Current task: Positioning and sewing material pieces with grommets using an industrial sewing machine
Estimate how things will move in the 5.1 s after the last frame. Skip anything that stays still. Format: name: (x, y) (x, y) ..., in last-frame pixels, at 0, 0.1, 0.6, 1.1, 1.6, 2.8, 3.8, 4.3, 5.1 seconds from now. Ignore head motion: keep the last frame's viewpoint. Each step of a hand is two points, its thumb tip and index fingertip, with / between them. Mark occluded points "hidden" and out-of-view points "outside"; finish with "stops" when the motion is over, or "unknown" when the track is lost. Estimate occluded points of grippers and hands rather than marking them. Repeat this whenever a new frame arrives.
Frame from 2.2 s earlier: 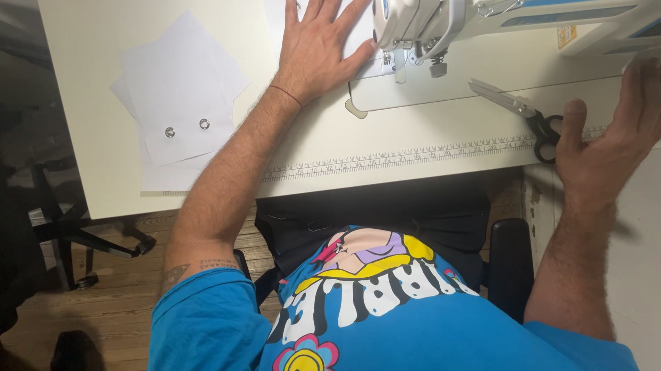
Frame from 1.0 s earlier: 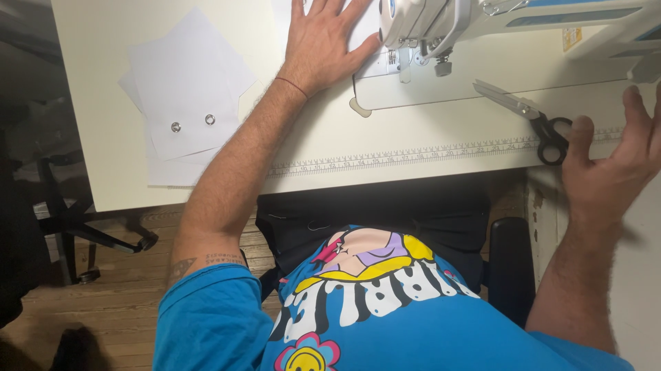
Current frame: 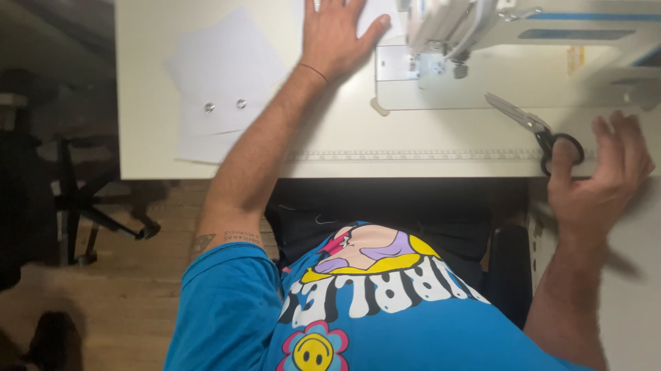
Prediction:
white fabric piece with grommets: (223, 82) (223, 82) (240, 96) (344, 126) (348, 149) (349, 151) (321, 163) (321, 157) (359, 121)
left hand: (389, 15)/outside (379, 45)/outside (262, 136)/(258, 127) (278, 190)/(282, 168) (317, 113)/(319, 108) (326, 143)/(315, 114) (322, 159)/(332, 118) (327, 158)/(346, 119) (387, 135)/(408, 106)
right hand: (564, 141)/(595, 122) (529, 150)/(554, 131) (381, 187)/(382, 162) (362, 118)/(364, 104) (374, 107)/(366, 93) (395, 118)/(380, 112) (355, 144)/(342, 118) (379, 201)/(364, 155) (387, 209)/(403, 149)

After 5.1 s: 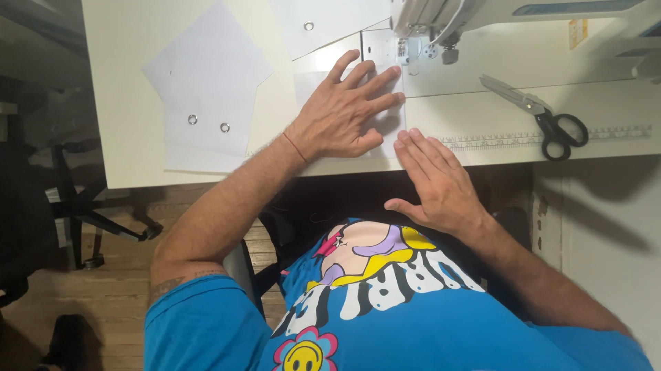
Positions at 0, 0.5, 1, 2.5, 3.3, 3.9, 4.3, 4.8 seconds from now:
white fabric piece with grommets: (349, 115) (351, 103) (351, 99) (353, 100) (352, 101) (355, 98) (357, 96) (359, 92)
left hand: (378, 131)/(399, 98) (387, 119)/(397, 89) (389, 119)/(397, 85) (395, 120)/(398, 86) (407, 116)/(397, 75) (408, 116)/(383, 61) (409, 113)/(382, 54) (411, 109)/(384, 50)
right hand: (383, 208)/(396, 144) (380, 194)/(397, 132) (380, 189)/(397, 128) (377, 191)/(396, 129) (377, 200)/(398, 143) (451, 161)/(486, 108) (571, 113)/(638, 71) (565, 112)/(607, 80)

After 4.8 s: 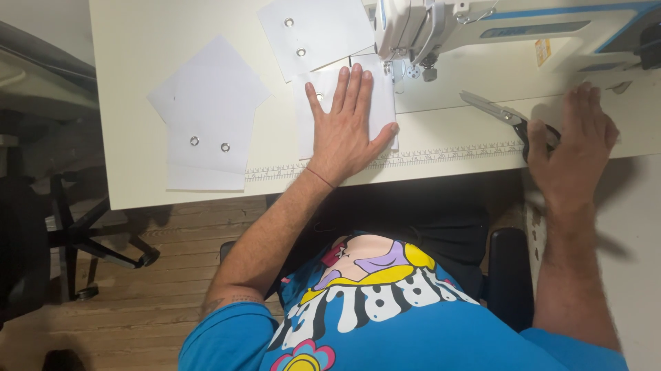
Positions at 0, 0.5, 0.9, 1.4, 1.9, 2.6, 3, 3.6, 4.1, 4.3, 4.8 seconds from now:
white fabric piece with grommets: (347, 110) (347, 111) (344, 105) (344, 96) (342, 86) (340, 74) (338, 67) (338, 59) (336, 51) stops
left hand: (396, 123)/(368, 73) (395, 124)/(366, 71) (395, 117)/(364, 65) (396, 108)/(364, 56) (392, 97)/(361, 46) (391, 86)/(361, 34) (387, 80)/(367, 30) (382, 75)/(373, 34) (380, 66)/(373, 24) (380, 62)/(373, 21) (376, 53)/(370, 17)
right hand: (535, 121)/(568, 91) (546, 126)/(604, 80) (556, 124)/(602, 85) (561, 124)/(604, 86) (564, 124)/(607, 87) (563, 121)/(605, 85) (562, 122)/(602, 85) (564, 117)/(604, 79) (564, 115)/(605, 77) stops

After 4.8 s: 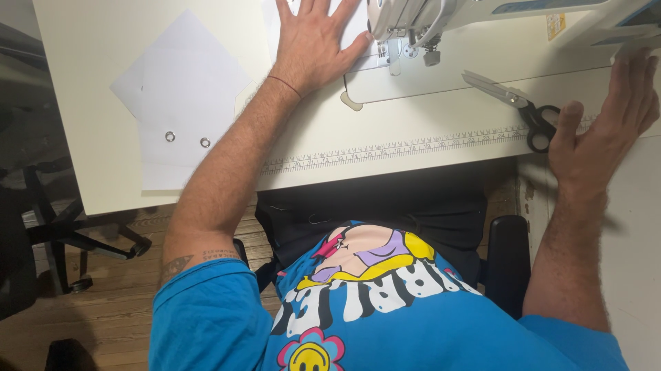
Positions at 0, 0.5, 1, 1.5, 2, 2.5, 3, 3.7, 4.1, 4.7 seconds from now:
white fabric piece with grommets: (322, 26) (322, 24) (322, 23) (311, 24) (303, 20) (279, 23) (262, 37) (271, 39) stops
white fabric piece with grommets: (186, 128) (186, 128) (186, 128) (186, 128) (186, 128) (186, 128) (186, 128) (220, 161) (266, 157) (352, 155)
black-handled scissors: (522, 102) (522, 102) (522, 102) (522, 102) (520, 106) (513, 94) (523, 78) stops
left hand: (367, 30)/outside (364, 24)/outside (366, 28)/outside (362, 17)/outside (344, 9)/outside (320, 11)/outside (301, 60)/(262, 22) (215, 190)/(212, 185) (213, 193)/(208, 188) (309, 128)/(312, 122)
right hand: (574, 101)/(620, 56) (561, 102)/(592, 66) (568, 101)/(618, 61) (554, 120)/(578, 106) (540, 140)/(544, 117) (521, 142)/(538, 125) (506, 118)/(524, 105) (295, 177)/(286, 120) (334, 154)/(319, 84) (364, 113)/(354, 98)

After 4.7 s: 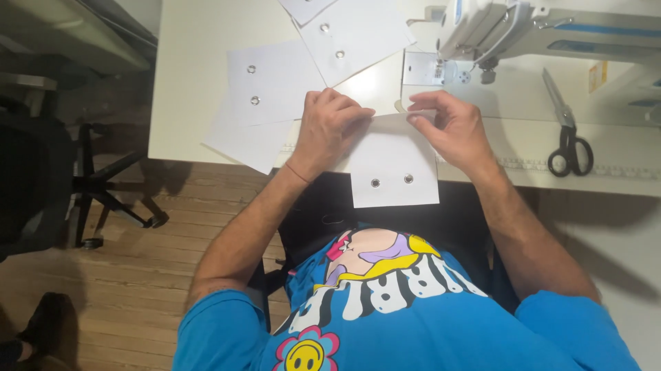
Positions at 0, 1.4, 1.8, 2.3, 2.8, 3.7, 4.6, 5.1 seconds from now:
white fabric piece with grommets: (393, 160) (390, 162) (380, 164) (360, 159) (359, 155) (388, 127) (390, 109) (389, 110)
left hand: (366, 121)/(371, 116) (362, 123)/(372, 116) (368, 138)/(376, 116) (409, 138)/(392, 121) (411, 139)/(398, 113) (434, 135)/(444, 100) (438, 120)/(445, 80) (437, 118)/(444, 79)
right hand: (417, 119)/(411, 103) (427, 116)/(415, 115) (428, 130)/(420, 126) (416, 180)/(411, 160) (408, 194)/(413, 161) (418, 186)/(431, 156) (414, 169)/(432, 136) (413, 172)/(432, 137)

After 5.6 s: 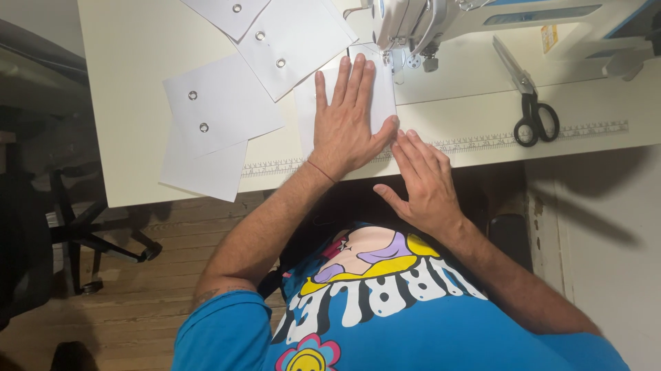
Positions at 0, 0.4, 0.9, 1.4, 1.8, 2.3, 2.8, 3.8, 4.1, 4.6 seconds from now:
white fabric piece with grommets: (346, 108) (348, 105) (348, 104) (348, 99) (348, 100) (348, 101) (347, 93) (345, 74) (343, 69) (343, 61)
left hand: (394, 116)/(370, 63) (397, 118)/(370, 64) (397, 115)/(370, 61) (397, 108)/(369, 53) (398, 111)/(370, 57) (397, 112)/(370, 57) (396, 103)/(369, 48) (395, 85)/(368, 29) (394, 81)/(367, 25) (393, 74)/(366, 18)
right hand: (376, 186)/(393, 143) (393, 187)/(408, 139) (541, 110)/(601, 68) (541, 108)/(594, 68) (545, 105)/(596, 72) (543, 109)/(611, 72) stops

